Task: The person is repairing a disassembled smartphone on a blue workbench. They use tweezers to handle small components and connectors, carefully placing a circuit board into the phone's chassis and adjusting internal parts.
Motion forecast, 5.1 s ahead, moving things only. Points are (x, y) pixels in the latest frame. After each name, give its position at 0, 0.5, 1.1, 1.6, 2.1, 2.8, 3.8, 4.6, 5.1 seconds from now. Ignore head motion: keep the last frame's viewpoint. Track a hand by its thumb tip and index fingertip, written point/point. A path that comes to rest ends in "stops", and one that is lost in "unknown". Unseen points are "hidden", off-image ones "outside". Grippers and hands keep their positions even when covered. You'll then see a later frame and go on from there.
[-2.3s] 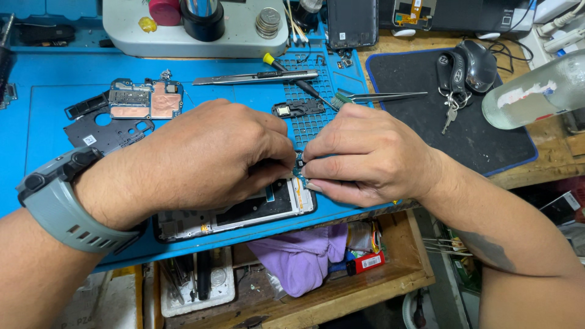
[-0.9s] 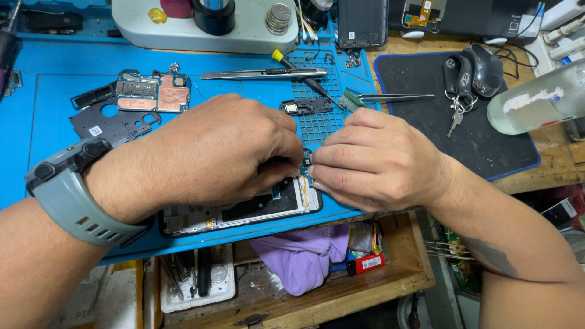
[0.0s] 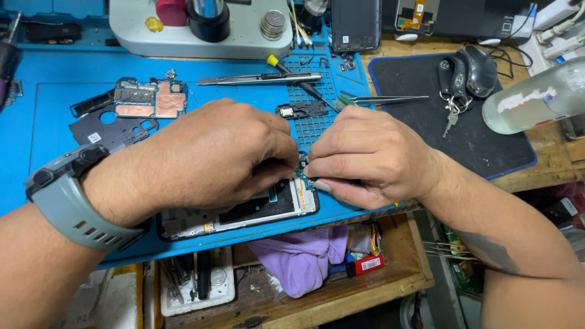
smartphone chassis: (238, 205) (237, 202) (237, 201) (237, 202) (237, 201) (240, 195) (219, 191) stops
curved metal tweezers: (388, 99) (388, 99) (388, 99) (388, 99) (388, 99) hidden (385, 96) (324, 149) (322, 147)
small blue circuit board: (304, 172) (303, 172) (303, 173) (303, 173) (304, 173) (294, 185) stops
left hand: (281, 178)/(280, 169) (270, 161)/(266, 148) (278, 156)/(271, 147) (273, 161)/(266, 151) (269, 160)/(264, 150) (266, 161)/(248, 103) (258, 235)/(260, 176) (266, 244)/(281, 186) (264, 241)/(278, 187)
right hand: (319, 181)/(311, 172) (320, 189)/(312, 177) (318, 199)/(304, 178) (319, 204)/(306, 175) (321, 212)/(305, 175) (358, 144)/(359, 103) (392, 104)/(389, 90) (325, 156)/(315, 143) (321, 156)/(311, 142)

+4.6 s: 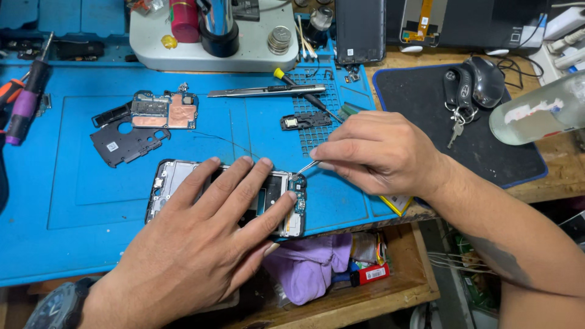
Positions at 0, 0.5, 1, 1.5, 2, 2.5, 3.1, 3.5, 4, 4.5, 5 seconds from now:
smartphone chassis: (227, 198) (227, 198) (227, 198) (227, 198) (227, 198) (227, 197) (227, 197) (227, 198) (227, 198) (233, 211) (252, 246)
curved metal tweezers: (327, 159) (326, 157) (325, 156) (326, 158) (320, 170) (325, 159) (325, 157) (324, 157) (324, 154) (348, 119) (398, 206)
small blue circuit board: (298, 194) (298, 194) (298, 194) (298, 194) (298, 194) (298, 194) (298, 194) (298, 194) (298, 194) (307, 214) (322, 268)
left hand: (272, 248)/(286, 194) (270, 245)/(284, 194) (269, 245)/(283, 194) (270, 245)/(265, 189) (264, 252)/(270, 204) (273, 245)/(285, 189) (271, 244)/(283, 191) (270, 244)/(284, 191) (270, 243)/(284, 192) (283, 262)/(299, 209) (289, 328)/(313, 261)
right hand: (329, 165)/(319, 153) (325, 165)/(316, 153) (323, 165)/(315, 150) (325, 168)/(317, 154) (324, 178)/(313, 165) (326, 165)/(318, 152) (325, 163)/(319, 151) (323, 162)/(320, 150) (322, 162)/(319, 148) (340, 127)/(348, 104) (360, 260)/(358, 207)

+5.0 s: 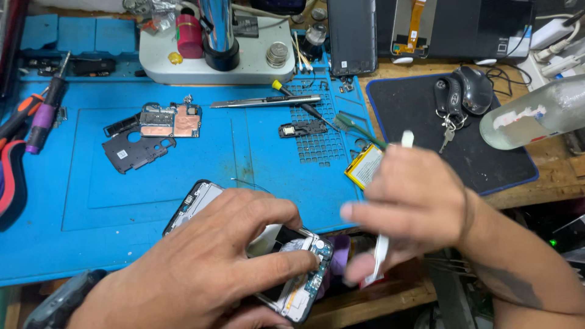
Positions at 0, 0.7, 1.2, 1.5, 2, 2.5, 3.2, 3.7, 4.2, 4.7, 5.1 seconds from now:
smartphone chassis: (251, 249) (278, 262) (293, 184) (288, 173) (271, 176) (267, 185) stops
curved metal tweezers: (391, 210) (396, 266) (406, 235) (380, 228) outside (461, 312) (437, 293) (357, 247) (301, 236) stops
small blue circuit board: (317, 270) (334, 293) (313, 233) (288, 229) (259, 221) (224, 211) stops
left hand: (287, 328)/(309, 262) outside/(336, 260) (259, 204)/(265, 176) (256, 184)/(262, 164) (242, 158)/(251, 145) (303, 304)/(347, 284) (322, 299)/(269, 290) (264, 289)/(252, 278) (231, 251)/(237, 217) (228, 246)/(237, 217) (223, 253)/(239, 222)
right hand: (355, 263)/(352, 211) (366, 280)/(358, 277) (347, 256)/(331, 240) (315, 256)/(305, 242) outside/(395, 317) (440, 327)/(420, 297) (426, 305)/(403, 278) (355, 255)/(347, 221) (272, 283)/(258, 229) (267, 273)/(257, 222) (266, 273)/(262, 218)

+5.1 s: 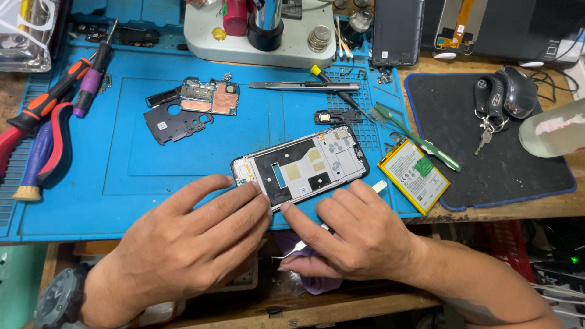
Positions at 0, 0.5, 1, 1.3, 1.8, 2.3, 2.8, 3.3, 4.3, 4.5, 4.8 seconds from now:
left hand: (243, 239)/(263, 208) (257, 234)/(268, 209) (257, 237)/(267, 210) (263, 236)/(269, 210) (266, 232)/(259, 208) (269, 232)/(264, 208) (266, 232)/(264, 208) (269, 233)/(267, 209) (263, 219)/(252, 177) stops
right hand: (285, 264)/(287, 207) (316, 227)/(309, 195) (320, 204)/(296, 185) (318, 206)/(292, 187) (319, 209)/(292, 189) (321, 207)/(302, 190) (318, 209)/(300, 191) (317, 210)/(300, 190) (314, 197)/(292, 178) stops

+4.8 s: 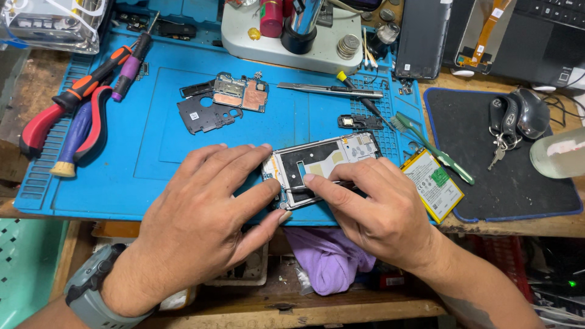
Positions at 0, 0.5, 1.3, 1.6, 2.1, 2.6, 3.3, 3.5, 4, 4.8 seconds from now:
smartphone chassis: (320, 171) (321, 171) (323, 171) (322, 171) (322, 170) (321, 169) (320, 170) (321, 169) (310, 175) (292, 178)
left hand: (280, 216)/(276, 178) (280, 215)/(275, 181) (275, 216)/(277, 185) (273, 218)/(278, 186) (273, 229)/(286, 200) (279, 236)/(293, 200) (276, 226)/(292, 200) (285, 221)/(295, 197) (266, 217)/(279, 176) (238, 218)/(250, 176)
right hand: (328, 199)/(310, 179) (328, 199)/(309, 179) (330, 204)/(330, 189) (323, 209)/(323, 193) (324, 210)/(322, 193) (338, 208)/(338, 190) (358, 200)/(359, 184) (358, 199)/(359, 183) (359, 201)/(360, 185) (360, 205)/(357, 188)

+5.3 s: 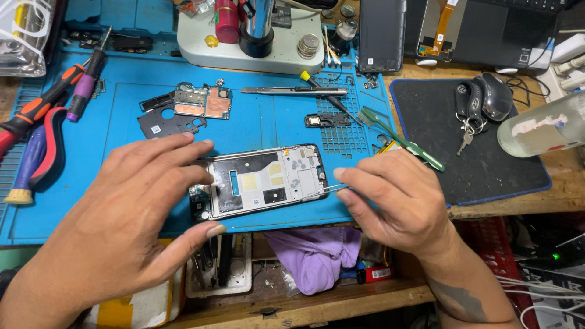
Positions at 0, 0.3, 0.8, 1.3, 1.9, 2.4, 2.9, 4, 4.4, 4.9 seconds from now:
curved metal tweezers: (347, 186) (441, 119) (428, 128) stops
motherboard with copper shielding: (203, 101) (203, 101) (206, 99) (207, 97) (239, 110) (290, 111) (283, 118) (284, 122) (285, 121) (281, 109)
left hand: (211, 225)/(200, 176) (183, 166)/(147, 129) (235, 119)/(177, 99) (218, 100)/(176, 98) (242, 134)/(211, 121) (291, 136)/(274, 111) (277, 150)/(266, 100) (283, 156)/(267, 111) (284, 157)/(269, 107) (269, 130)/(258, 103)
right hand: (338, 189)/(342, 171) (440, 126)/(442, 114) (426, 132)/(425, 120) (421, 132)/(420, 119) (420, 132)/(422, 119) (423, 128)/(425, 117) (425, 127)/(426, 116) (426, 128)/(428, 119) (426, 128)/(427, 116) (431, 128)/(436, 111)

